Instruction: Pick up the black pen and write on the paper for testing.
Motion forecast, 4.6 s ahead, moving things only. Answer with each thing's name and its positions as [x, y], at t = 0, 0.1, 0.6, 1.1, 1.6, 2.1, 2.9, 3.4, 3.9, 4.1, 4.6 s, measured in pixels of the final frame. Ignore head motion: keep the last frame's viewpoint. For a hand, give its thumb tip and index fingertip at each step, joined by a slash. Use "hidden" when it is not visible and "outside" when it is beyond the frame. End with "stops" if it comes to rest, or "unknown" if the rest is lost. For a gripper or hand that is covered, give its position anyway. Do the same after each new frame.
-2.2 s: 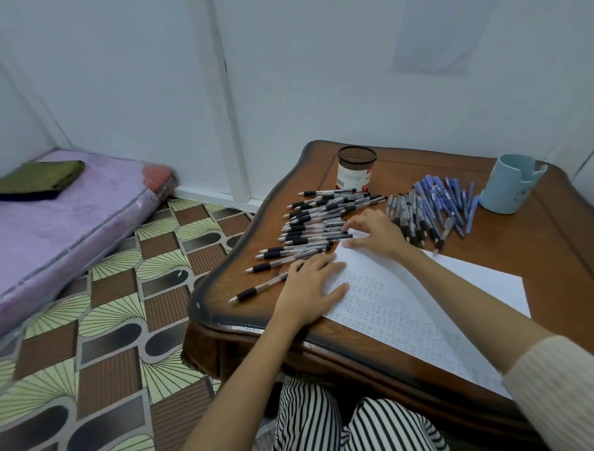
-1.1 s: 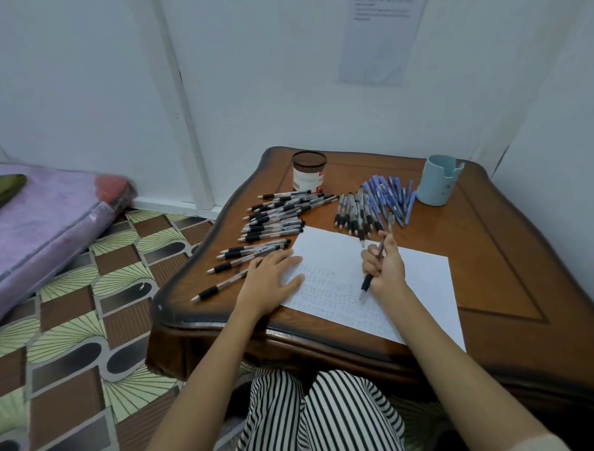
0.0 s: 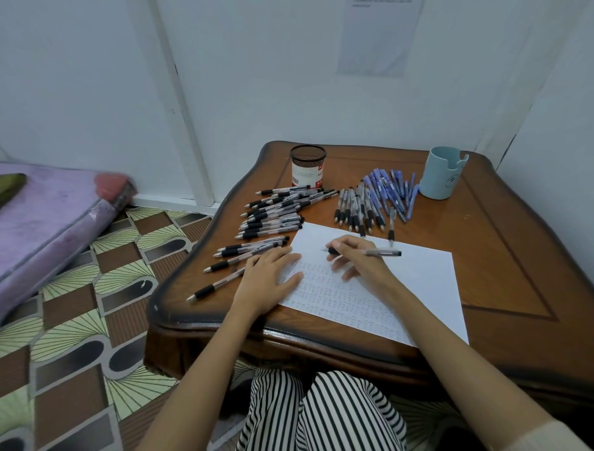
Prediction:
clear pen with black grip: [363, 252] [368, 240] [358, 242] [360, 240] [363, 239] [365, 236] [378, 243] [372, 241] [384, 222] [384, 220] hidden
right hand: [333, 242]/[328, 251] [328, 246]/[338, 265] [330, 250]/[345, 267] [333, 246]/[347, 264] [336, 244]/[348, 263] [337, 233]/[344, 261] [384, 221]/[359, 232] [371, 226]/[358, 240] [377, 226]/[387, 214] [377, 224]/[385, 207] [285, 235]/[276, 227]

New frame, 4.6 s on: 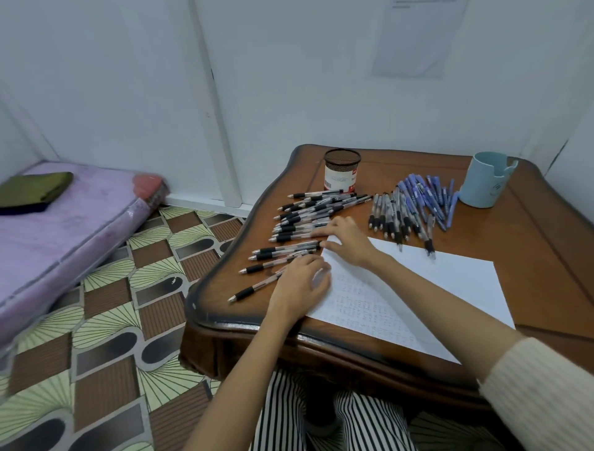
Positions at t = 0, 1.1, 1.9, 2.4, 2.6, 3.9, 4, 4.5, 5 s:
clear pen with black grip: [286, 253] [395, 269] [405, 259] [397, 261] [408, 252] [388, 251] [389, 250] [390, 249] [393, 245]
left hand: [330, 272]/[331, 264] [333, 273]/[333, 259] [341, 275]/[338, 261] [313, 269]/[332, 258] [335, 270]/[336, 254] [340, 278]/[337, 257] stops
right hand: [319, 240]/[310, 231] [409, 237]/[412, 229] [413, 235]/[394, 246] [365, 252]/[359, 258] [358, 255]/[372, 272] [359, 259]/[372, 278] [361, 260]/[374, 277] [361, 258]/[376, 275] [386, 237]/[377, 264]

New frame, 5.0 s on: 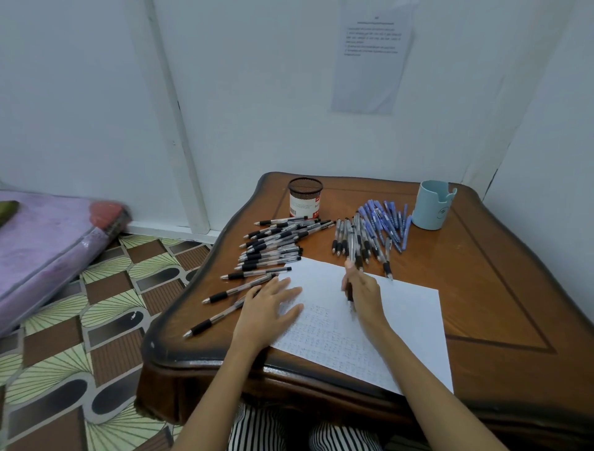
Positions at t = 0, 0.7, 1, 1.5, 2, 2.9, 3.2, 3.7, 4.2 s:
clear pen with black grip: [352, 270] [365, 279] [361, 266] [357, 241] hidden hidden hidden hidden hidden
clear pen with black grip: hidden hidden hidden hidden [271, 265] [396, 294] [394, 309] [340, 267] [363, 284]
right hand: [347, 262]/[340, 289] [363, 259]/[350, 279] [355, 256]/[349, 267] [351, 228]/[352, 224] [293, 262]/[298, 255] [413, 256]/[405, 265] [419, 280]/[411, 289] [367, 253]/[338, 266] [325, 281]/[340, 297]

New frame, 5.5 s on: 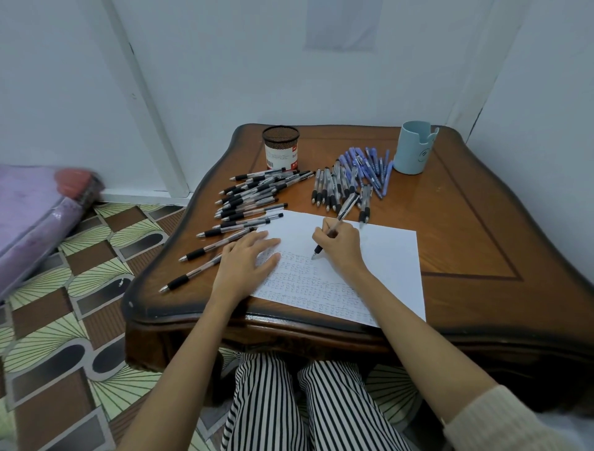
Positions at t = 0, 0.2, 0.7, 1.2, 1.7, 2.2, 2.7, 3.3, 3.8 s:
clear pen with black grip: [335, 225] [337, 224] [342, 224] [347, 224] [353, 226] [358, 224] [348, 191] hidden hidden
clear pen with black grip: [251, 219] [251, 219] [251, 219] [251, 219] [251, 219] [251, 219] [251, 219] [247, 217] [346, 234]
left hand: [278, 251]/[280, 235] [277, 250]/[280, 235] [278, 251]/[280, 235] [278, 250]/[282, 234] [278, 251]/[281, 233] [278, 250]/[281, 233] [279, 249]/[282, 233] [278, 250]/[281, 234] [275, 250]/[277, 247]
right hand: [317, 232]/[331, 241] [316, 229]/[330, 243] [321, 213]/[333, 238] [332, 218]/[335, 204] [353, 209]/[337, 206] [363, 202]/[345, 204] [345, 179]/[350, 165] [273, 214]/[275, 212] [364, 197]/[352, 193]

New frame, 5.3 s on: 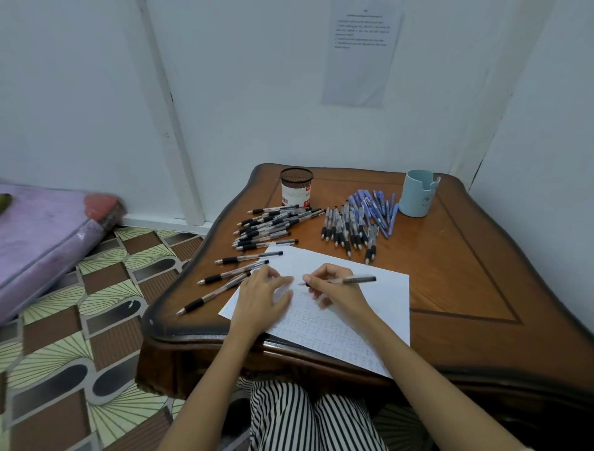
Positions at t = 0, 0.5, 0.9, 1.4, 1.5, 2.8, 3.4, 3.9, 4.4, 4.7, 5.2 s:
clear pen with black grip: [339, 281] [330, 262] [328, 263] [330, 261] [330, 262] [336, 263] [339, 264] [359, 250] [353, 271] [344, 272] [355, 234]
right hand: [303, 276]/[307, 284] [306, 268]/[319, 284] [306, 271]/[320, 284] [311, 268]/[321, 282] [310, 267]/[321, 282] [336, 269]/[346, 238] [353, 269]/[354, 258] [366, 236]/[362, 228] [348, 245]/[349, 225] [335, 249]/[342, 226] [359, 239]/[355, 213]

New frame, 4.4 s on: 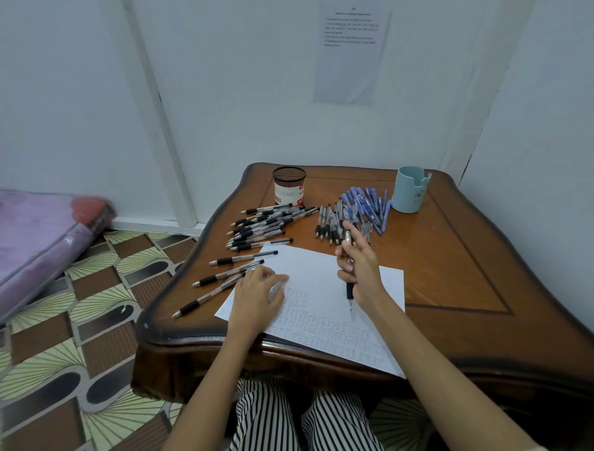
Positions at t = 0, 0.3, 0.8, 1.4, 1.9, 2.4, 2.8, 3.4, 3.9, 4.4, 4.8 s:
clear pen with black grip: [349, 268] [340, 269] [350, 232] hidden hidden hidden hidden hidden hidden hidden hidden
clear pen with black grip: [243, 258] [243, 258] [243, 258] [244, 256] [335, 242] [353, 275] [340, 262] [322, 249] [317, 259] [321, 257] [322, 256]
right hand: [343, 242]/[343, 222] [330, 247]/[337, 223] [353, 236]/[349, 210] [267, 254]/[262, 248] [348, 216]/[343, 203] [353, 244]/[353, 243] [340, 252]/[323, 259] [290, 265]/[308, 282] [292, 271]/[304, 287] [296, 266]/[304, 284] [299, 267]/[309, 282]

